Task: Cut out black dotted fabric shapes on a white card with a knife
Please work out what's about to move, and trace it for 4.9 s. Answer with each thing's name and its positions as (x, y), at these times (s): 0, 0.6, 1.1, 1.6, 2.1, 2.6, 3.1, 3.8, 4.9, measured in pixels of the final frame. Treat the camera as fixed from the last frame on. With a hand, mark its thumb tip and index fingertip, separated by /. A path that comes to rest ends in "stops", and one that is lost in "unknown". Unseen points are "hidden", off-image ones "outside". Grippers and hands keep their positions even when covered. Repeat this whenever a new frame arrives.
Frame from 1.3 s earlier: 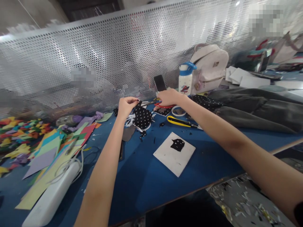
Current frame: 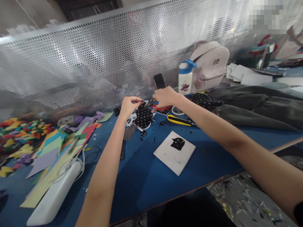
left hand: (143, 101)/(142, 98) (144, 101)/(143, 99) (143, 102)/(142, 99) (143, 101)/(142, 99) (143, 101)/(142, 99) (141, 100)/(139, 98) (138, 100)/(137, 98) stops

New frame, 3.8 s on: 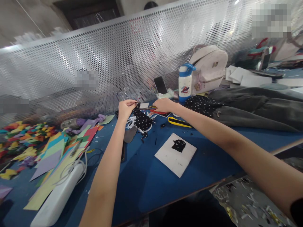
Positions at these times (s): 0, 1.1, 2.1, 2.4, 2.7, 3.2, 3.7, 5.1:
red and yellow handled scissors: (152, 109) hidden (151, 109) (152, 110) (156, 112) (158, 114) stops
small black polka-dot fabric cutout: hidden hidden hidden hidden (140, 106) (142, 104) (149, 100) (187, 150)

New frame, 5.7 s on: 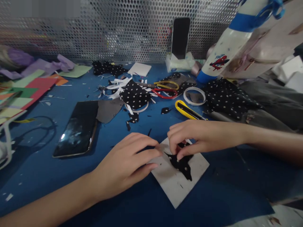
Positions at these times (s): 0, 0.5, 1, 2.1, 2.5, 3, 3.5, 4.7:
small black polka-dot fabric cutout: (181, 166) (179, 163) (179, 162) (180, 162) (180, 161) (180, 160) (199, 167) (175, 152)
white card with black dotted shape: (178, 170) (178, 170) (178, 170) (178, 170) (178, 170) (178, 170) (170, 151) (174, 154)
left hand: (157, 163)/(164, 158) (155, 160)/(163, 155) (154, 160)/(161, 156) (166, 188)/(170, 169) (171, 219)/(180, 164) (170, 222)/(179, 164) (173, 211)/(168, 166) (170, 208)/(168, 170)
right hand: (180, 160)/(178, 159) (172, 155)/(173, 155) (172, 154)/(172, 154) (179, 154)/(179, 153) (174, 151)/(176, 149) (174, 150)/(177, 149) (203, 166)/(202, 161) (172, 141)/(174, 140)

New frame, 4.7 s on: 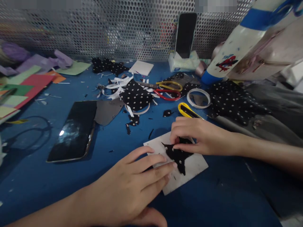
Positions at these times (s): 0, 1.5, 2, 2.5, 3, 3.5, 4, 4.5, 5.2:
small black polka-dot fabric cutout: (177, 158) (168, 152) (168, 152) (168, 152) (168, 152) (168, 152) (168, 152) (177, 157) (180, 152)
white card with black dotted shape: (176, 161) (170, 155) (170, 155) (170, 155) (170, 155) (170, 155) (170, 155) (176, 161) (177, 161)
yellow utility knife: (190, 112) (204, 123) (213, 108) (225, 139) (238, 119) (236, 115) (234, 115) (245, 109) (239, 108)
left hand: (172, 225)/(169, 179) (154, 205)/(153, 137) (151, 194)/(152, 134) (155, 183)/(156, 129) (150, 177)/(152, 131) (154, 179)/(150, 132) (156, 188)/(153, 133) (159, 191)/(171, 175) (161, 189)/(173, 174)
right hand: (175, 147)/(176, 146) (198, 123)/(203, 119) (204, 109)/(196, 110) (204, 146)/(199, 134) (197, 134)/(193, 138) (192, 140)/(196, 142) (189, 138)/(192, 139) (208, 138)/(194, 143) (200, 139)/(192, 143)

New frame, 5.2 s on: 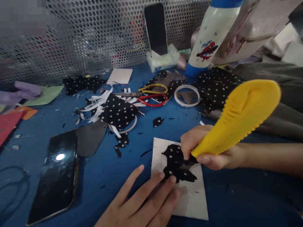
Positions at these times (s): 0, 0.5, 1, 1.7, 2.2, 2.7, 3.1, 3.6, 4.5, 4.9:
yellow utility knife: (233, 122) (240, 128) (237, 123) (233, 115) (218, 114) (234, 111) (214, 116) (229, 142) (235, 119) (232, 126)
right hand: (195, 164)/(189, 161) (210, 166)/(196, 162) unknown

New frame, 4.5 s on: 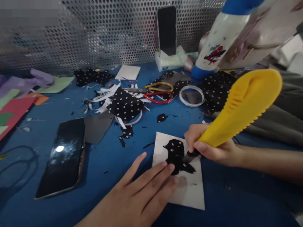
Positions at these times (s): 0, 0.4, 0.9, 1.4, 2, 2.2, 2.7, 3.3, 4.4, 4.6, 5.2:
small black polka-dot fabric cutout: (180, 166) (180, 166) (180, 166) (180, 166) (180, 166) (180, 166) (180, 166) (180, 166) (180, 166) (179, 169) (176, 189)
white card with black dotted shape: (178, 171) (178, 171) (178, 171) (178, 171) (178, 171) (178, 171) (178, 171) (178, 171) (178, 171) (176, 173) (173, 189)
yellow utility knife: (237, 113) (233, 121) (240, 106) (236, 119) (242, 116) (237, 120) (235, 119) (245, 113) (226, 104) (224, 99) (205, 108)
left hand: (160, 203)/(176, 183) (166, 211)/(176, 184) (163, 207)/(178, 182) (163, 219)/(176, 180) outside/(177, 182) outside/(176, 182) outside/(179, 183) outside/(177, 181) outside/(175, 181) outside/(174, 185) (142, 186)/(171, 183)
right hand: (193, 147)/(193, 152) (181, 151)/(190, 155) (191, 139)/(193, 149) (180, 151)/(189, 155) (192, 142)/(194, 153) (185, 148)/(189, 157) (182, 152)/(188, 157) (187, 142)/(191, 152) (194, 124)/(193, 136) (193, 115)/(184, 127) (190, 117)/(192, 137)

